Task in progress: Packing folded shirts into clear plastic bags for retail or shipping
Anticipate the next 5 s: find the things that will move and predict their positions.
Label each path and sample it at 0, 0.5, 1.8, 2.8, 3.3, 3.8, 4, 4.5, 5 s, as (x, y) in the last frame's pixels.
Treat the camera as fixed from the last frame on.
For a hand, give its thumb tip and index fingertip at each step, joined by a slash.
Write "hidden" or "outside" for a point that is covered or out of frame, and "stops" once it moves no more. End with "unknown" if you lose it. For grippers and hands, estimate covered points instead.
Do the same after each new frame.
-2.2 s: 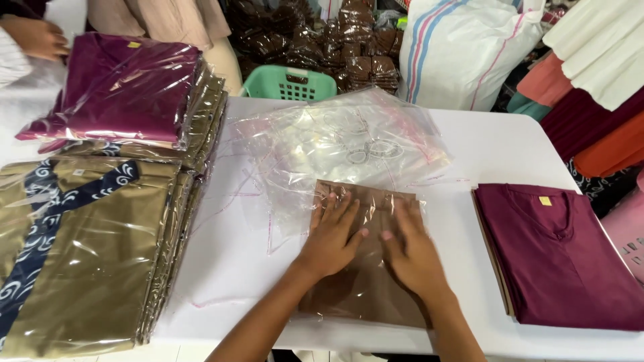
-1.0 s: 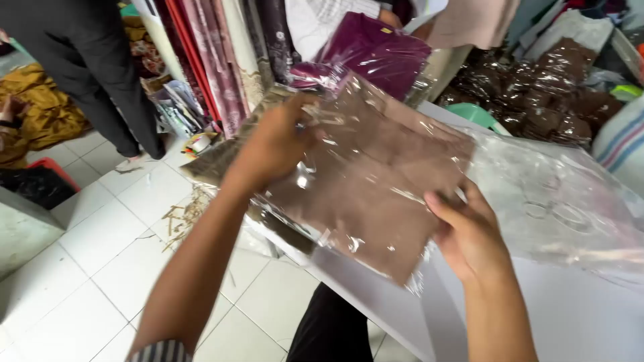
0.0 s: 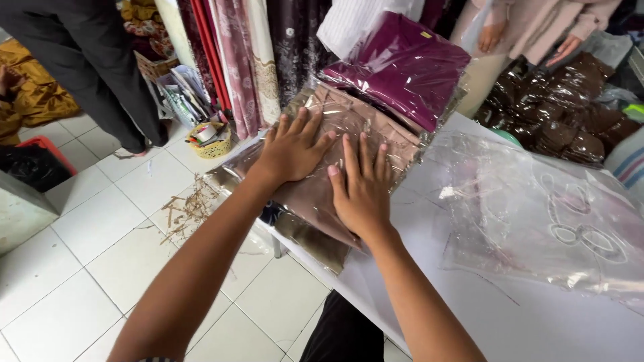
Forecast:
clear plastic bag: (538, 211) (538, 211) (538, 211) (538, 211) (538, 211) (538, 211) (538, 211) (575, 224) (585, 234)
left hand: (332, 136)/(321, 113) (468, 247)/(464, 205) outside outside outside/(614, 320) (535, 253)/(523, 235) (520, 249)/(511, 236) (544, 175)/(547, 175) (558, 247)/(568, 249)
right hand: (332, 168)/(347, 134) (510, 307)/(525, 274) outside outside outside outside outside outside outside/(636, 303)

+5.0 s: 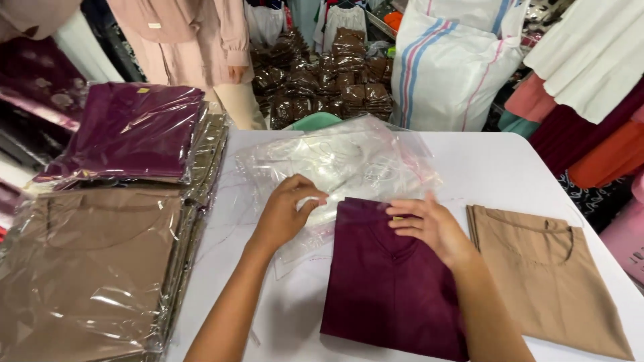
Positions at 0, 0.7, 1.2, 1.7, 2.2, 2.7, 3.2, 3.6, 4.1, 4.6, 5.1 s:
clear plastic bag: (332, 181) (335, 182) (345, 186) (339, 186) (330, 188) (327, 195) (326, 197) (341, 196) (337, 200) stops
left hand: (320, 203)/(325, 200) (362, 221)/(355, 203) (334, 205)/(331, 198) (315, 183)/(309, 181) (335, 229)/(340, 227) (339, 189)/(330, 167) (329, 163)/(338, 150) (317, 160)/(343, 150) (335, 168)/(346, 147) (363, 164)/(362, 150) (336, 144)/(356, 137)
right hand: (427, 196)/(393, 204) (367, 210)/(368, 211) (402, 208)/(404, 204) (397, 188)/(391, 174) (359, 217)/(355, 205) (342, 246)/(334, 241) (351, 250)/(340, 246) (363, 262)/(342, 255) (362, 266)/(347, 259) (363, 270)/(340, 257) (357, 267)/(342, 256)

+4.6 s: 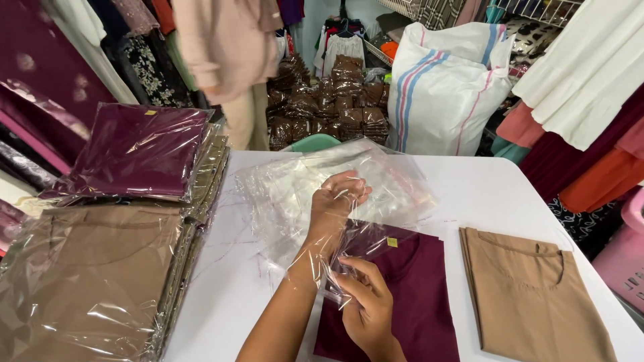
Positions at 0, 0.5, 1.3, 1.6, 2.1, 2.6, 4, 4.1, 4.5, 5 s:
clear plastic bag: (327, 219) (331, 220) (317, 222) (306, 230) (288, 251) (330, 275) (328, 274) (327, 272) (328, 272) (337, 271)
left hand: (356, 186)/(356, 172) (332, 166)/(351, 160) (304, 167)/(318, 161) (303, 165)/(314, 165) (312, 179)/(309, 161) (321, 200)/(329, 180) (312, 200)/(314, 189) (310, 199)/(315, 188) (316, 201)/(356, 212) (360, 257)/(364, 233)
right hand: (356, 288)/(333, 275) (350, 285)/(335, 274) (339, 285)/(332, 270) (335, 294)/(330, 276) (354, 304)/(357, 249) (401, 211)/(399, 213) (401, 203)/(396, 206) (402, 203)/(396, 206) (401, 200)/(394, 204) (409, 198)/(403, 203)

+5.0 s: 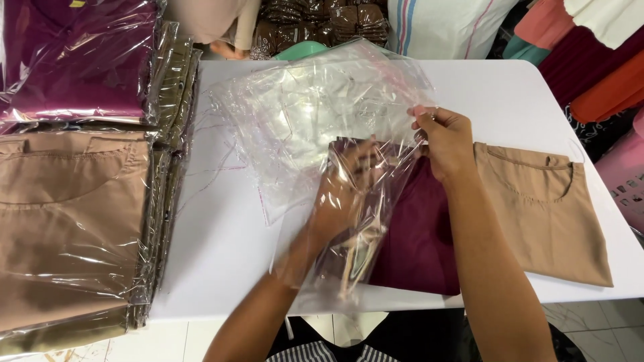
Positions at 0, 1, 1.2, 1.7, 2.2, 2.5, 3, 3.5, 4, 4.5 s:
clear plastic bag: (337, 196) (314, 187) (308, 186) (313, 188) (301, 188) (317, 198) (267, 192) (289, 192) stops
left hand: (361, 178)/(365, 152) (321, 242)/(325, 208) (298, 240)/(308, 211) (300, 243)/(327, 229) (266, 240)/(326, 222) (331, 266)/(325, 230) (273, 251)/(279, 231) (362, 215)/(332, 211) (355, 207)/(330, 201) (367, 201)/(345, 193)
right hand: (418, 108)/(411, 114) (395, 71)/(399, 79) (380, 83)/(380, 78) (387, 79)/(389, 80) (375, 74)/(378, 75) (376, 77)/(380, 77) (424, 147)/(436, 133) (424, 215)/(437, 202) (429, 219)/(438, 192) (436, 230)/(453, 199)

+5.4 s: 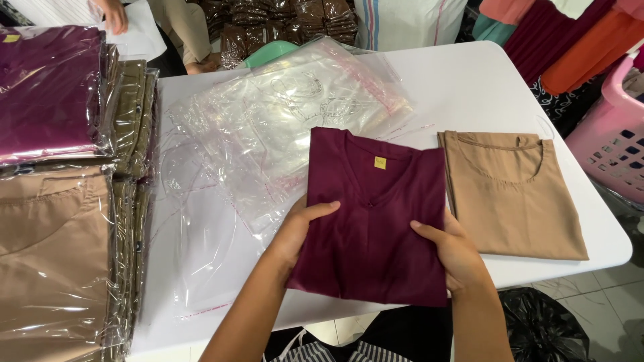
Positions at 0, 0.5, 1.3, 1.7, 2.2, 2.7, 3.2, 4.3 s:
folded maroon shirt: (372, 218) (372, 205) (373, 215) (371, 223) (412, 220) (458, 235) (389, 291) (386, 261)
clear plastic bag: (221, 226) (221, 226) (221, 226) (221, 226) (235, 224) (229, 212) (267, 200) (289, 205)
left hand: (342, 203)/(340, 188) (360, 177)/(344, 152) (375, 173)/(360, 134) (353, 128)/(341, 129) (283, 260)/(282, 261) (292, 188)/(301, 189) (327, 205)/(322, 187) (349, 251)/(351, 210)
right hand: (410, 228)/(416, 195) (376, 214)/(382, 157) (374, 227)/(370, 176) (371, 229)/(372, 181) (410, 220)/(411, 193) (456, 252)/(467, 253) (435, 295)/(398, 275) (398, 270)/(378, 249)

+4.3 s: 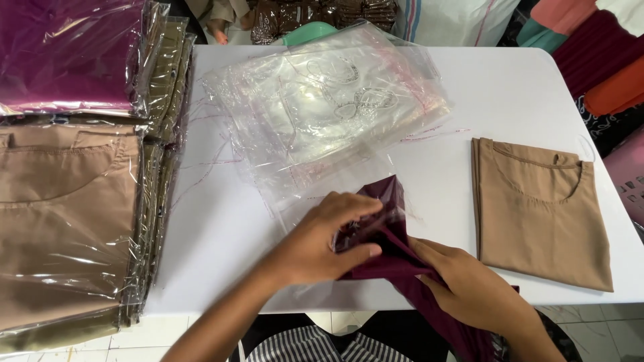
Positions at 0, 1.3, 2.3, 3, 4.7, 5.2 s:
folded maroon shirt: (408, 263) (385, 247) (372, 229) (361, 217) (356, 190) (358, 189)
clear plastic bag: (337, 196) (374, 180) (366, 184) (367, 200) (359, 191) (370, 199)
left hand: (376, 248)/(383, 207) (365, 245)/(378, 218) (341, 232)/(343, 191) (356, 263)/(377, 242) (333, 254)/(324, 219) (326, 270)/(325, 248)
right hand: (418, 274)/(399, 250) (395, 248)/(388, 215) (375, 250)/(376, 210) (380, 237)/(378, 203) (342, 226)/(392, 178) (365, 222)/(388, 170)

